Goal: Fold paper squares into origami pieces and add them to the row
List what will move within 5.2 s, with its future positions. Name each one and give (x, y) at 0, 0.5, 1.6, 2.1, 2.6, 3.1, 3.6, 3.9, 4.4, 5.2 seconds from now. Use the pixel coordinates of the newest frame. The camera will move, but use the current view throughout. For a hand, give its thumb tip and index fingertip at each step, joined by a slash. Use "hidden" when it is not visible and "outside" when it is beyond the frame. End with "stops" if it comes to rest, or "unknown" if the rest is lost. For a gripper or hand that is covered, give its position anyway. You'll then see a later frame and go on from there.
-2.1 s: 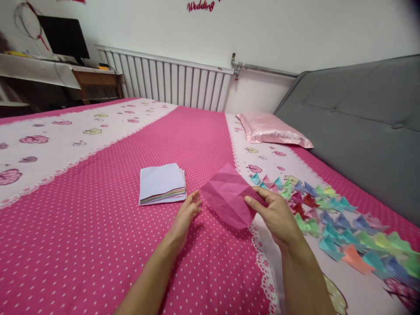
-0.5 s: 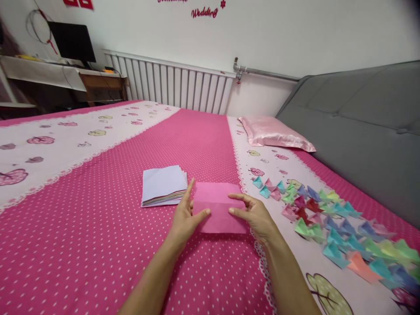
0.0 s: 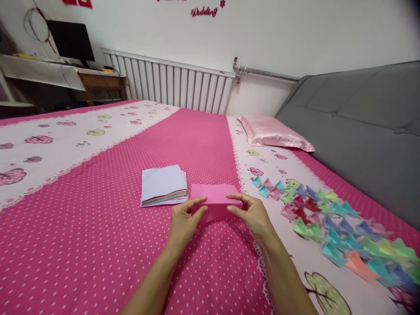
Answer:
pink origami paper: (215, 199) (215, 197) (220, 210) (218, 210) (216, 208) (212, 214) (216, 204) stops
left hand: (207, 207)/(206, 197) (207, 207)/(210, 205) (200, 198)/(202, 198) (208, 203)/(210, 206) (206, 202)/(210, 201) (211, 208)/(214, 205) (212, 205)/(204, 194) (208, 201)/(219, 199) (211, 203)/(213, 216) (219, 211)/(220, 213)
right hand: (228, 206)/(227, 195) (222, 205)/(218, 201) (241, 192)/(239, 196) (239, 193)/(237, 199) (228, 202)/(225, 197) (218, 210)/(214, 203) (215, 208)/(217, 201) (215, 206)/(216, 201) (219, 202)/(218, 202) (227, 196)/(227, 200)

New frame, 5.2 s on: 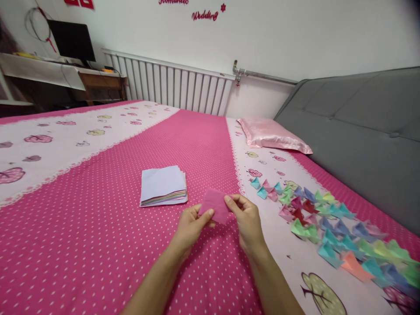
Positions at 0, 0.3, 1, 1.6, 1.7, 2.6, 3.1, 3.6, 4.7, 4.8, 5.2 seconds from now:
pink origami paper: (215, 207) (215, 213) (211, 219) (210, 220) (210, 220) (213, 209) (206, 205) (205, 205) (209, 209) (209, 210) (209, 213)
left hand: (218, 211)/(219, 214) (213, 208)/(214, 218) (210, 206)/(213, 208) (209, 205)/(209, 207) (209, 204)/(210, 208) (211, 205)/(212, 206) (199, 201)/(202, 198) (197, 202)/(200, 200) (203, 206)/(207, 205) (203, 205)/(207, 206) (211, 208)/(212, 203)
right hand: (226, 197)/(226, 201) (221, 204)/(223, 197) (215, 205)/(215, 206) (215, 204)/(213, 210) (217, 203)/(215, 211) (225, 197)/(219, 203) (222, 208)/(213, 196) (220, 209)/(213, 199) (219, 208)/(213, 204) (218, 206)/(213, 205) (214, 208)/(214, 211)

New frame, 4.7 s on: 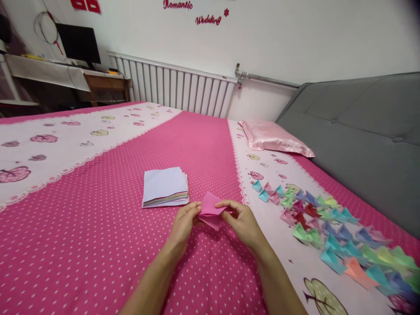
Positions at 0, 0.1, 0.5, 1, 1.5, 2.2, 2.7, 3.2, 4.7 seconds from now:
left hand: (206, 207)/(209, 207) (206, 207)/(209, 207) (213, 209)/(214, 205) (209, 205)/(214, 207) (202, 200)/(208, 208) (212, 209)/(204, 193) (215, 212)/(206, 194) (214, 211)/(206, 197) (208, 209)/(207, 208)
right hand: (221, 210)/(215, 206) (220, 208)/(216, 207) (217, 209)/(216, 213) (218, 208)/(226, 204) (222, 204)/(223, 201) (216, 213)/(216, 198) (224, 202)/(218, 199) (224, 202)/(223, 194) (217, 212)/(210, 205)

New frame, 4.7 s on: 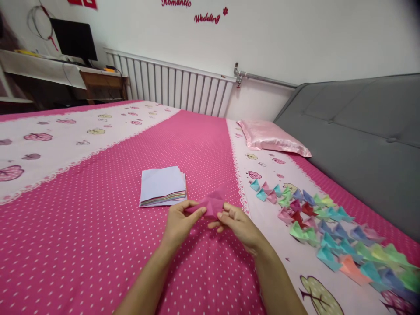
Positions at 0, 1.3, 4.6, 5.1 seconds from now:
pink origami paper: (211, 207) (207, 209) (203, 212) (204, 212)
left hand: (206, 208)/(204, 208) (208, 206)/(202, 227) (208, 206)/(209, 211) (209, 207)/(210, 211)
right hand: (215, 212)/(208, 205) (201, 217)/(195, 232) unknown

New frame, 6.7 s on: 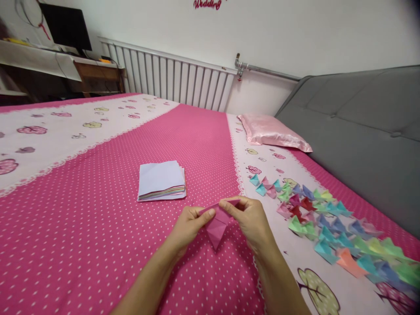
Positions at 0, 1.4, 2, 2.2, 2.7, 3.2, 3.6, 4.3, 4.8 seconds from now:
pink origami paper: (217, 223) (207, 207) (208, 209) (209, 210) (213, 214) (217, 211) (214, 213) (210, 211) (204, 207)
left hand: (217, 211)/(220, 226) (197, 196)/(209, 194) (198, 197)/(211, 194) (198, 197)/(210, 196) (204, 200)/(214, 196) (218, 216)/(213, 190) (214, 214)/(215, 193) (204, 210)/(208, 194) (207, 207)/(202, 187)
right hand: (222, 201)/(220, 203) (217, 201)/(213, 199) (217, 200)/(214, 201) (217, 201)/(213, 200) (212, 212)/(210, 197) (215, 209)/(215, 200) (217, 205)/(214, 199) (225, 208)/(208, 200) (222, 215)/(212, 209)

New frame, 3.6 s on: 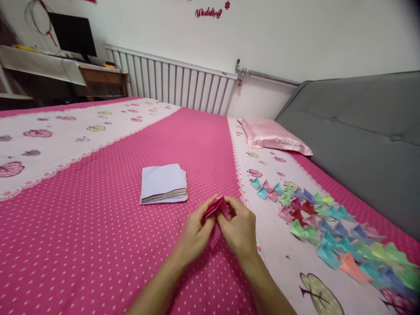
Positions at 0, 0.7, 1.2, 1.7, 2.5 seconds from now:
pink origami paper: (217, 216) (213, 214) (208, 210) (215, 212) (221, 217)
left hand: (217, 217)/(218, 196) (207, 212)/(211, 197) (210, 210)/(204, 190) (218, 213)/(216, 203) (227, 231)/(222, 238)
right hand: (220, 208)/(217, 202) (228, 211)/(211, 203) (225, 218)/(215, 212) (222, 205)/(224, 196) (227, 200)/(222, 201)

